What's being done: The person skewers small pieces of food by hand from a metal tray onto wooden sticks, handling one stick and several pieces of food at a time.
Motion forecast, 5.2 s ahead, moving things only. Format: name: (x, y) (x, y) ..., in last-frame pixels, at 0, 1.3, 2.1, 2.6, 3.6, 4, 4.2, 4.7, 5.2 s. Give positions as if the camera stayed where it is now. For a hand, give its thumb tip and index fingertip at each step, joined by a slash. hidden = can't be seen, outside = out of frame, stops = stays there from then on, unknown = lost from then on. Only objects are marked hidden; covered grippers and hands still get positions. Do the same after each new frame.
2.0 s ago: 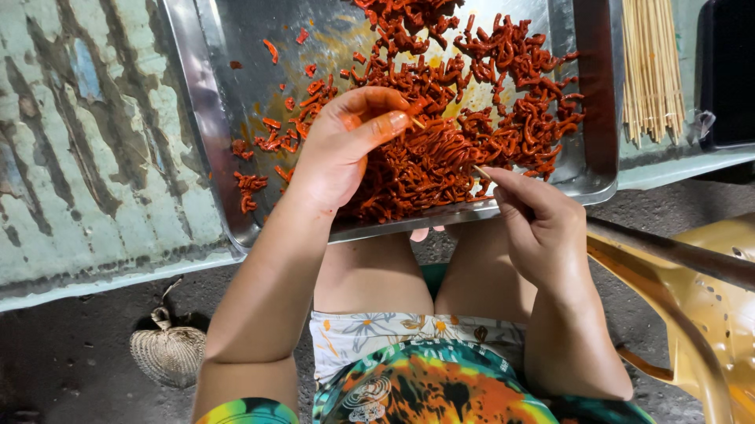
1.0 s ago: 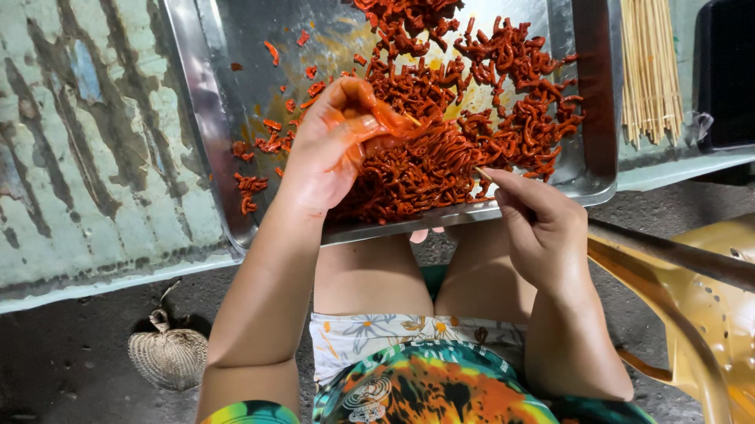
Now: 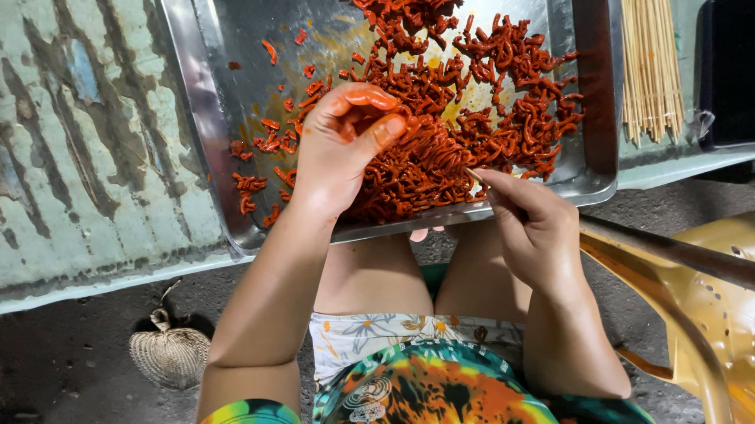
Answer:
wooden skewer loaded with red food: (434, 147) (428, 119) (427, 118) (427, 119) (433, 131) (435, 134) (454, 125) (504, 114) (526, 101)
red marinated food strip: (403, 121) (412, 98) (413, 97) (411, 100) (414, 106) (415, 106) hidden hidden hidden
handful of red food strips: hidden hidden hidden hidden hidden hidden hidden (403, 149) (455, 53)
left hand: (390, 122)/(381, 99) (443, 143)/(438, 118) (427, 127)/(413, 94) (437, 132)/(425, 99) (419, 110)/(418, 99) (434, 125)/(420, 96) (417, 141)/(407, 98) (405, 187)/(380, 101) (465, 90)/(456, 37)
right hand: (493, 196)/(484, 171) (473, 194)/(464, 169) (469, 192)/(464, 171) (471, 193)/(466, 173) (472, 194)/(464, 173) (473, 189)/(469, 168) (497, 186)/(492, 165) (528, 177)/(525, 158) (548, 173)/(548, 154)

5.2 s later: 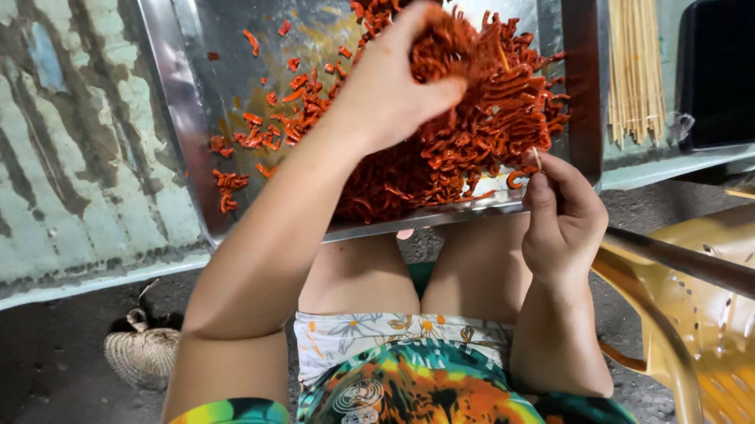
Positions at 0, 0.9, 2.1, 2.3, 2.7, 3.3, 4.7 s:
wooden skewer loaded with red food: (517, 104) (488, 100) (469, 95) (465, 97) (431, 121) (410, 143) (418, 126)
red marinated food strip: hidden (308, 145) (325, 103) (327, 124) (333, 89) (349, 105) (380, 103)
handful of red food strips: (446, 53) (402, 100) hidden hidden hidden hidden hidden
left hand: (455, 91)/(447, 37) (313, 161)/(318, 136) (315, 82)/(322, 66) (315, 112)/(332, 67) (322, 88)/(322, 70) (343, 112)/(329, 78) (366, 132)/(367, 107)
right hand: (538, 177)/(537, 157) (512, 170)/(512, 147) (506, 162)/(510, 142) (506, 165)/(507, 144) (486, 175)/(482, 155) (475, 191)/(465, 167) (476, 178)/(471, 159)

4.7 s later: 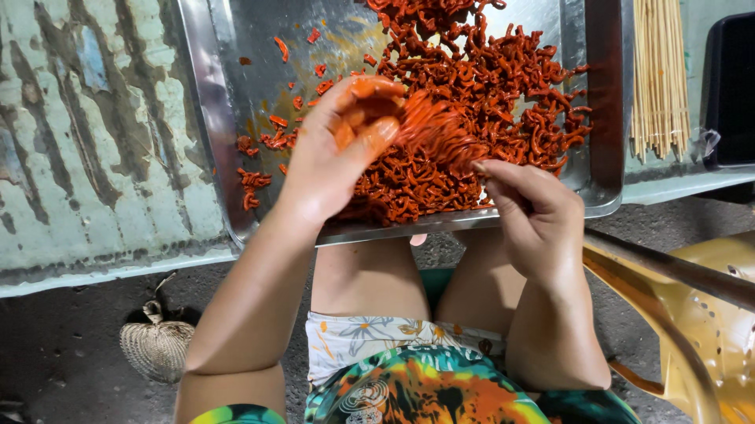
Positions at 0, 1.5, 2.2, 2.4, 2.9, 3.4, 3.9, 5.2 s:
wooden skewer loaded with red food: (436, 130) (422, 134) (431, 122) (425, 106) (428, 96) (431, 97) (467, 89) outside
red marinated food strip: (401, 106) (386, 112) hidden hidden hidden hidden hidden hidden
left hand: (386, 133)/(388, 109) (366, 111)/(367, 92) (406, 129)/(396, 86) (437, 137)/(426, 104) (449, 137)/(434, 104) (454, 140)/(431, 91) (456, 118)/(452, 73) (458, 2)/outside
right hand: (493, 183)/(488, 164) (490, 187)/(482, 165) (483, 182)/(479, 162) (477, 180)/(475, 162) (472, 173)/(472, 156) (471, 174)/(470, 158) (478, 184)/(467, 193) (638, 200)/(630, 193)

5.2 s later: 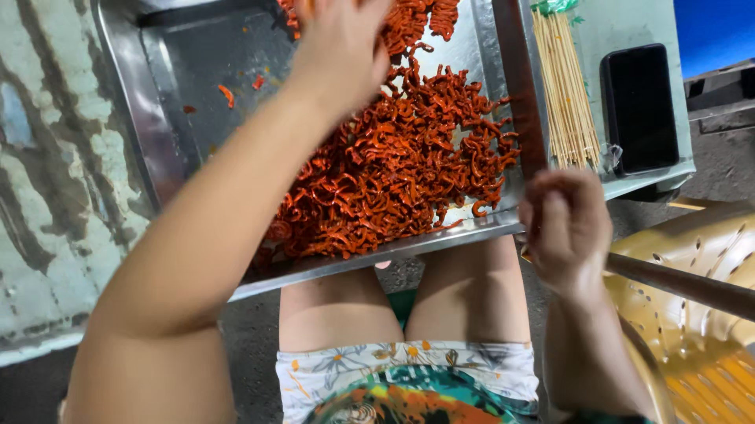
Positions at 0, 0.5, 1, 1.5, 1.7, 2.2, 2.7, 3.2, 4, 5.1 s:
wooden skewer loaded with red food: (348, 18) (330, 44) (330, 44) (330, 44) (330, 44) (330, 44) (330, 44) (330, 44) (330, 44) hidden
thin wooden skewer: hidden hidden hidden hidden (585, 183) (614, 245) (376, 219) (321, 175) (361, 154) (342, 184)
red marinated food strip: hidden hidden hidden hidden hidden hidden hidden hidden (252, 162) (285, 166)
left hand: (381, 48)/outside (354, 218)/(350, 193) (357, 221)/(350, 200) (356, 223)/(349, 199) (356, 221)/(351, 198) (354, 215)/(352, 197) (364, 211)/(368, 204) (299, 192)/(297, 180) (261, 163)/(254, 155) (283, 170)/(271, 152)
right hand: (554, 199)/(546, 194) (469, 193)/(450, 172) (552, 168)/(571, 151) (567, 176)/(595, 142) (576, 187)/(610, 153) (620, 283)/(656, 242) (427, 275)/(420, 239) (362, 203)/(364, 215) (399, 201)/(384, 178) (411, 225)/(382, 196)

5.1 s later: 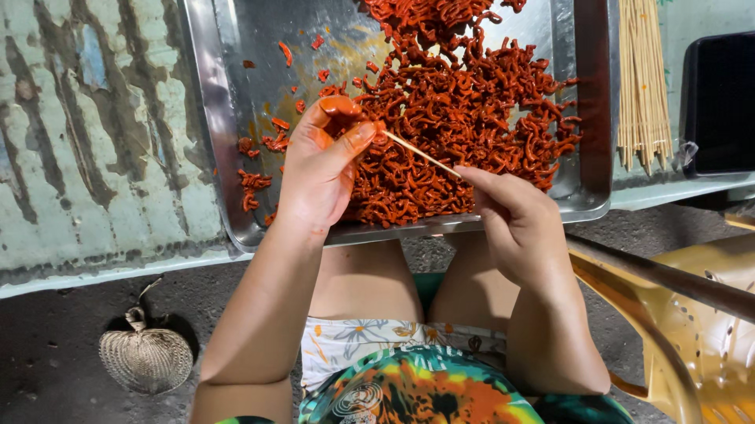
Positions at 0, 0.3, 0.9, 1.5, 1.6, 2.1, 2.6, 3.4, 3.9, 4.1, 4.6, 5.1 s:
thin wooden skewer: (420, 153) (431, 145) (416, 156) (421, 160) (420, 160) (424, 153) (423, 154) (423, 156) (422, 161) (417, 161) (438, 146) (426, 155)
red marinated food strip: (367, 127) (371, 121) (370, 119) (376, 122) (377, 124) (381, 131) (386, 131) (387, 129) (389, 133) (390, 137) (385, 120) (377, 130)
left hand: (365, 131)/(354, 110) (367, 130)/(351, 102) (363, 131)/(353, 103) (373, 138)/(363, 110) (379, 139)/(367, 112) (370, 131)/(372, 119) (376, 136)/(377, 120) (375, 139)/(370, 123) (383, 147)/(377, 134) (385, 145)/(383, 135) (345, 127)/(348, 107) (350, 115)/(343, 99)
right hand: (487, 206)/(463, 171) (485, 199)/(468, 165) (485, 209)/(460, 174) (482, 205)/(462, 173) (480, 206)/(461, 174) (483, 201)/(463, 169) (483, 201)/(464, 170) (483, 205)/(463, 172) (480, 213)/(460, 176) (472, 213)/(454, 177) (486, 199)/(474, 167) (484, 205)/(464, 171)

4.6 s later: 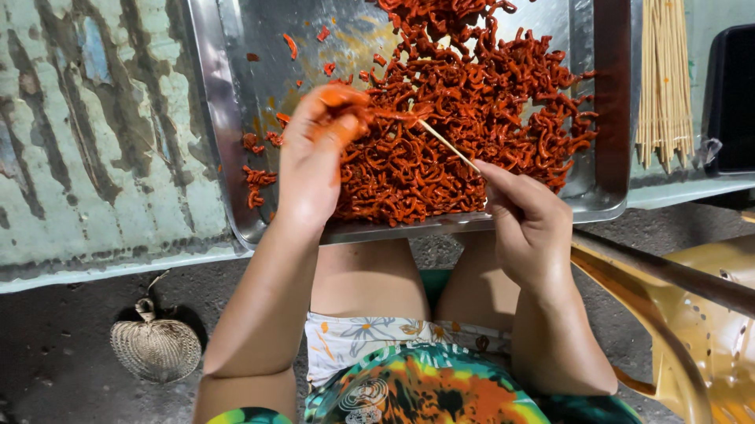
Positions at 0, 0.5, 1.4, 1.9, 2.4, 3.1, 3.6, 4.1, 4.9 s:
thin wooden skewer: (446, 143) (433, 151) (429, 151) (430, 149) (432, 150) (425, 150) (422, 147) (425, 140) (459, 131)
red marinated food strip: (392, 115) (384, 126) (392, 122) (397, 130) (397, 127) (388, 124) (436, 157) (439, 157) (475, 153)
left hand: (351, 122)/(355, 102) (357, 111)/(350, 94) (385, 132)/(371, 109) (377, 122)/(380, 114) (383, 132)/(379, 113) (393, 132)/(390, 118) (440, 169)/(440, 157) (442, 163)/(439, 140) (355, 104)/(353, 90)
right hand: (494, 197)/(483, 165) (492, 203)/(472, 168) (480, 200)/(466, 167) (482, 199)/(468, 165) (483, 198)/(468, 166) (477, 207)/(460, 172) (459, 191)/(459, 173) (463, 190)/(460, 176) (491, 185)/(486, 172)

